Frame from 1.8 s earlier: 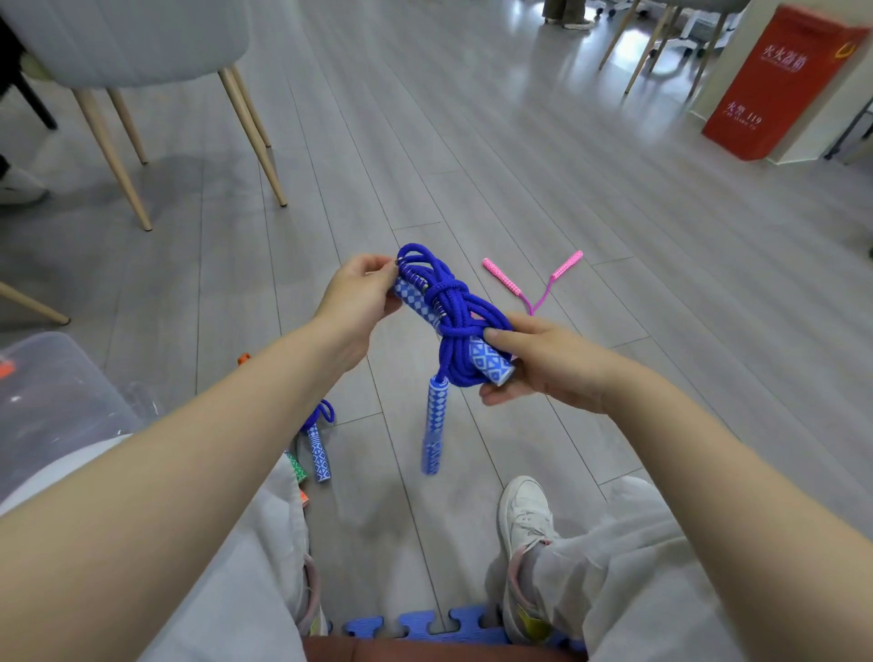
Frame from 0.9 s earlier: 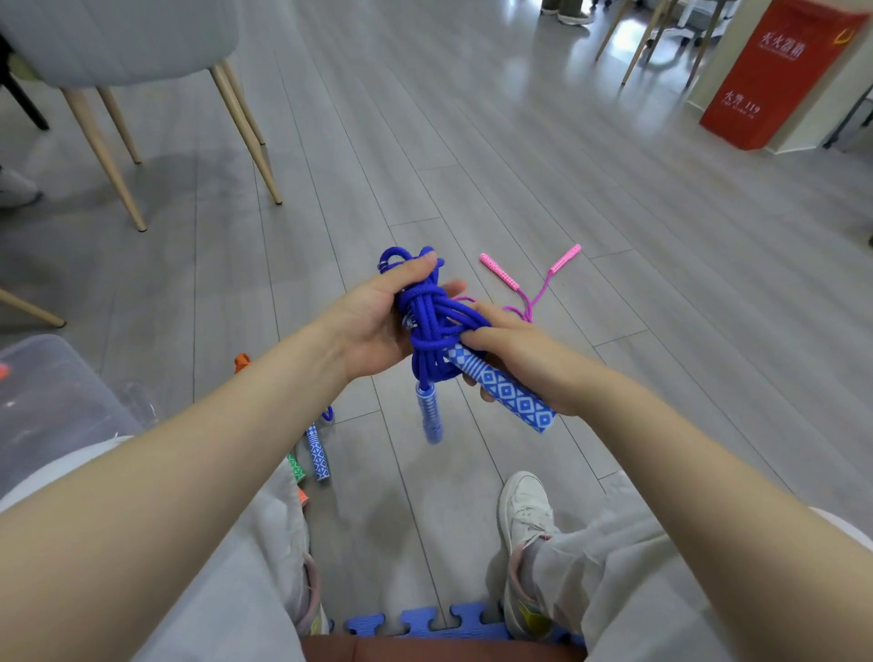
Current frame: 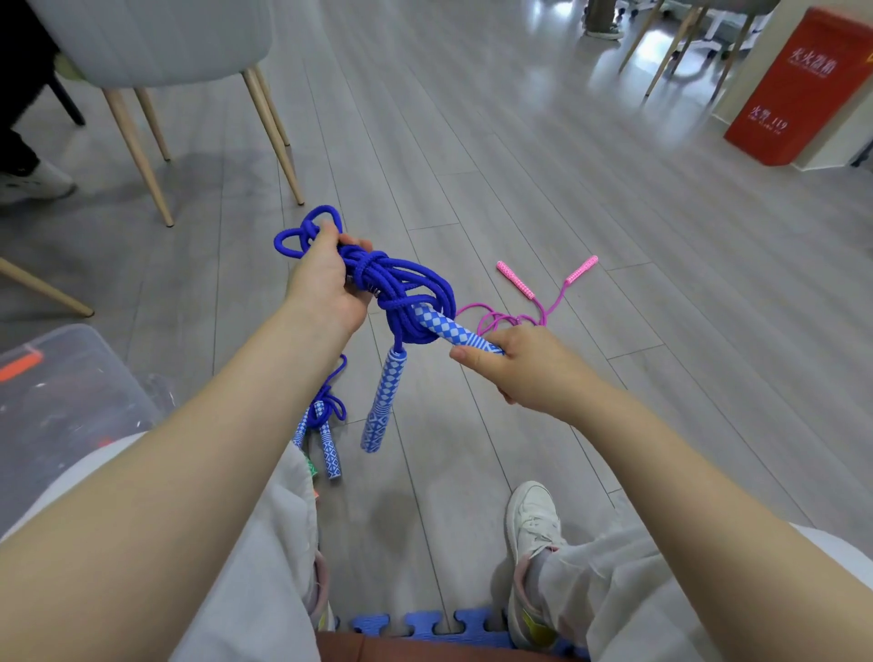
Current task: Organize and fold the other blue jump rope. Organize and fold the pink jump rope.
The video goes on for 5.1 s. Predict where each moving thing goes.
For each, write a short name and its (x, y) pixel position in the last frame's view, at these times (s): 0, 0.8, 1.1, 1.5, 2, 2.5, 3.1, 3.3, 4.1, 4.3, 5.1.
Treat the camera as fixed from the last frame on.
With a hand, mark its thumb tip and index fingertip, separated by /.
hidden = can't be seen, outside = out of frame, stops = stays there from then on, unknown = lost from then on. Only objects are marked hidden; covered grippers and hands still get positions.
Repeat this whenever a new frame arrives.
blue jump rope with patterned handles: (389, 284) (403, 295) (401, 282) (368, 324) (324, 378) stops
pink jump rope with patterned handles: (511, 318) (511, 318) (511, 318) (511, 318) (511, 318) (511, 318) (511, 335) (505, 337) (432, 400) (433, 407) (433, 378)
left hand: (334, 220)/(350, 239) (355, 231)/(373, 249) (375, 213)/(382, 234) (366, 314)/(367, 312) (334, 374)/(327, 363) (334, 384)/(332, 349) (406, 367)/(414, 354) (407, 376)/(415, 366) (378, 409)/(387, 400) (383, 410)/(393, 399) (398, 328)/(412, 315)
right hand: (452, 346)/(497, 373) (464, 357)/(488, 370) (393, 330)/(425, 284) (350, 345)/(370, 343) (338, 395)/(344, 391) (386, 395)/(385, 393) (512, 355)/(537, 343) (513, 367)/(522, 363) (487, 396)/(492, 393) (494, 394)/(509, 400) (483, 307)/(486, 320)

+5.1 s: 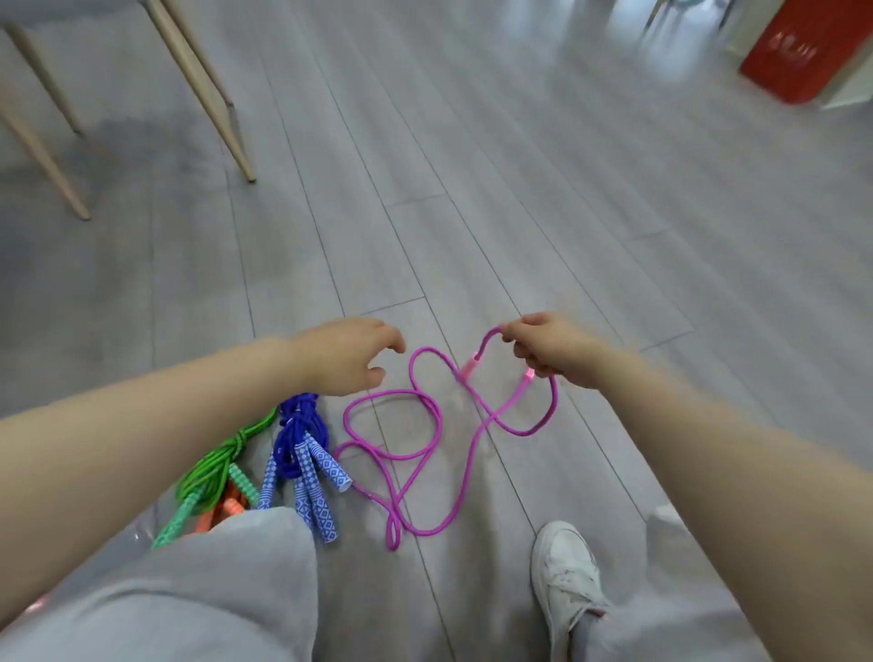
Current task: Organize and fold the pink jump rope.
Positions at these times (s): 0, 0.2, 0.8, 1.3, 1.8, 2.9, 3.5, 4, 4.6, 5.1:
pink jump rope with patterned handles: (436, 430) (446, 435) (478, 458) (514, 483) (495, 471) (496, 462) (375, 386) (480, 428) (386, 338) (463, 414)
left hand: (383, 368)/(402, 345) (404, 350)/(421, 315) (425, 363)/(476, 384) (604, 471)/(698, 492) (553, 352)/(647, 474) (579, 427)/(639, 461) (222, 244)/(253, 271) (503, 387)/(566, 417) (314, 229)/(349, 295) (522, 398)/(547, 438)
right hand: (499, 329)/(504, 345) (520, 301)/(517, 320) outside (735, 368)/(670, 385) (694, 324)/(552, 360) (628, 430)/(630, 461) outside/(852, 451) (640, 432)/(619, 470) (685, 461)/(686, 512) (720, 419)/(710, 445)

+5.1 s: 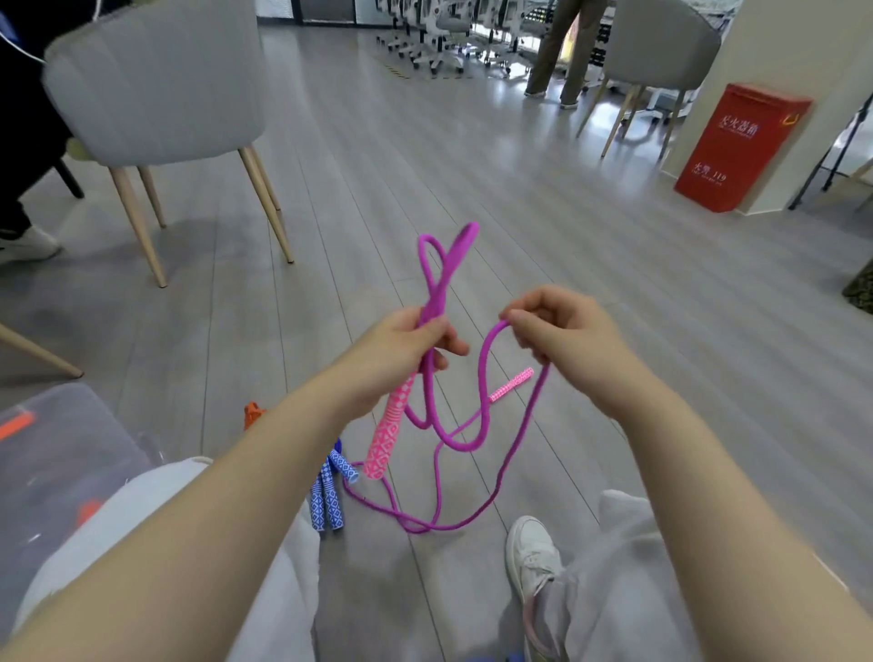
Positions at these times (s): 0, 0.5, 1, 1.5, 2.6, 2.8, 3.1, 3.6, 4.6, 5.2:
pink jump rope with patterned handles: (431, 362) (454, 380) (415, 330) (410, 334) (418, 335) (435, 336) (432, 339) (307, 287) (448, 350) (418, 320)
left hand: (445, 316)/(456, 336) (480, 349)/(482, 368) (406, 282)/(414, 292) (402, 279)/(416, 292) (426, 296)/(433, 321) (462, 310)/(462, 330) (441, 310)/(451, 324) (289, 246)/(295, 256) (462, 341)/(462, 351) (423, 288)/(430, 302)
right hand: (509, 315)/(503, 320) (481, 324)/(481, 325) (442, 349)/(468, 390) (433, 436)/(461, 441) (453, 330)/(443, 343) (456, 342)/(446, 357) (441, 350)/(456, 368) (572, 323)/(571, 335) (471, 339)/(498, 369) (495, 315)/(483, 331)

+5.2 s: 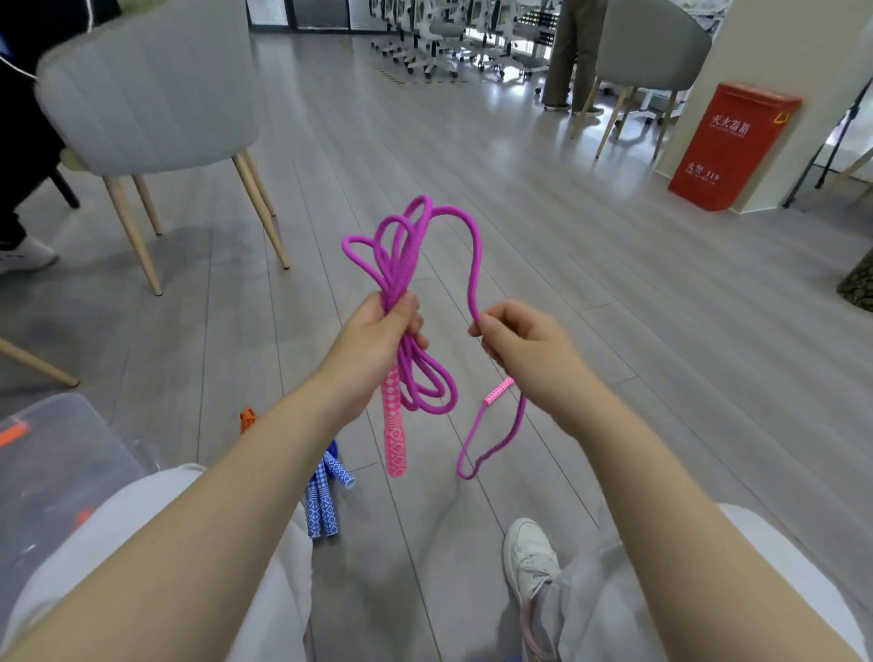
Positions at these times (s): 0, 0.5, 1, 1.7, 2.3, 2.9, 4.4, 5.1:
pink jump rope with patterned handles: (404, 325) (431, 338) (335, 312) (441, 353) (347, 291) (433, 351) (247, 296) (393, 345)
left hand: (409, 292)/(416, 306) (448, 321)/(453, 323) (332, 275)/(339, 288) (456, 326)/(471, 332) (355, 261)/(355, 268) (450, 334)/(458, 324) (244, 271)/(242, 272) (408, 337)/(412, 332)
right hand: (480, 318)/(468, 335) (440, 347)/(444, 365) (545, 338)/(532, 347) (463, 334)/(473, 323) (525, 336)/(518, 341) (472, 324)/(468, 319) (490, 409)/(482, 418) (489, 352)/(480, 366)

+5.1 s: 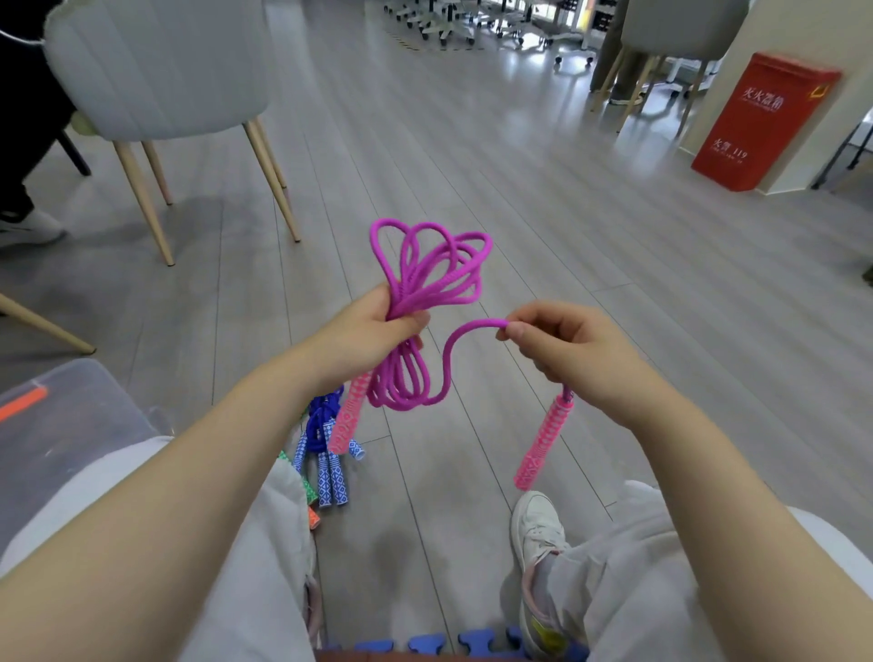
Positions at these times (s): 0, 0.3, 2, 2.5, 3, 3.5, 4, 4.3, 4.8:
pink jump rope with patterned handles: (411, 317) (447, 326) (441, 384) (462, 320) (422, 320) (440, 316) stops
left hand: (425, 310)/(430, 304) (465, 315)/(478, 315) (459, 405)/(450, 406) (478, 335)/(459, 310) (427, 316)/(409, 302) (443, 306)/(431, 301) (440, 314)/(441, 299) (442, 318)/(439, 301) (443, 324)/(450, 312)
right hand: (509, 325)/(499, 340) (490, 320)/(483, 337) unknown

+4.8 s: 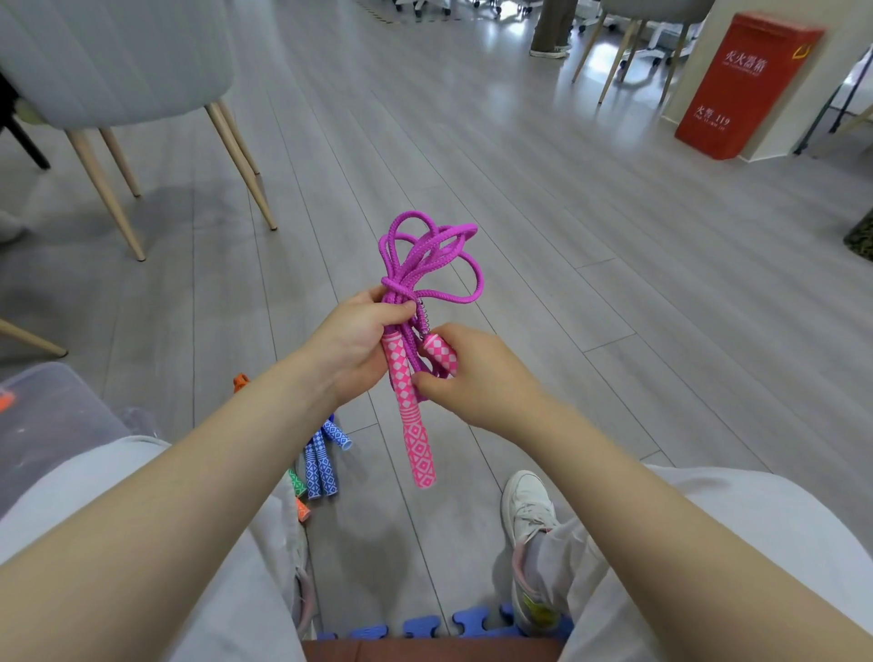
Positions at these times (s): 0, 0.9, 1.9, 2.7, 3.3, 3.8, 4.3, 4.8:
pink jump rope with patterned handles: (409, 303) (411, 303) (429, 328) (431, 308) (406, 294) (398, 305) (416, 368) (442, 422)
left hand: (415, 309)/(420, 296) (416, 299)/(422, 288) (440, 313)/(444, 301) (446, 311)/(452, 297) (414, 285)/(413, 282) (404, 286)/(391, 282) (425, 374)/(395, 354) (451, 445)/(437, 415)
right hand: (412, 372)/(428, 363) (418, 371)/(419, 368) (427, 389)/(431, 382) (444, 361)/(447, 357) (438, 320)/(444, 335) (441, 323)/(451, 339) (450, 370)/(440, 354) (448, 392)/(436, 373)

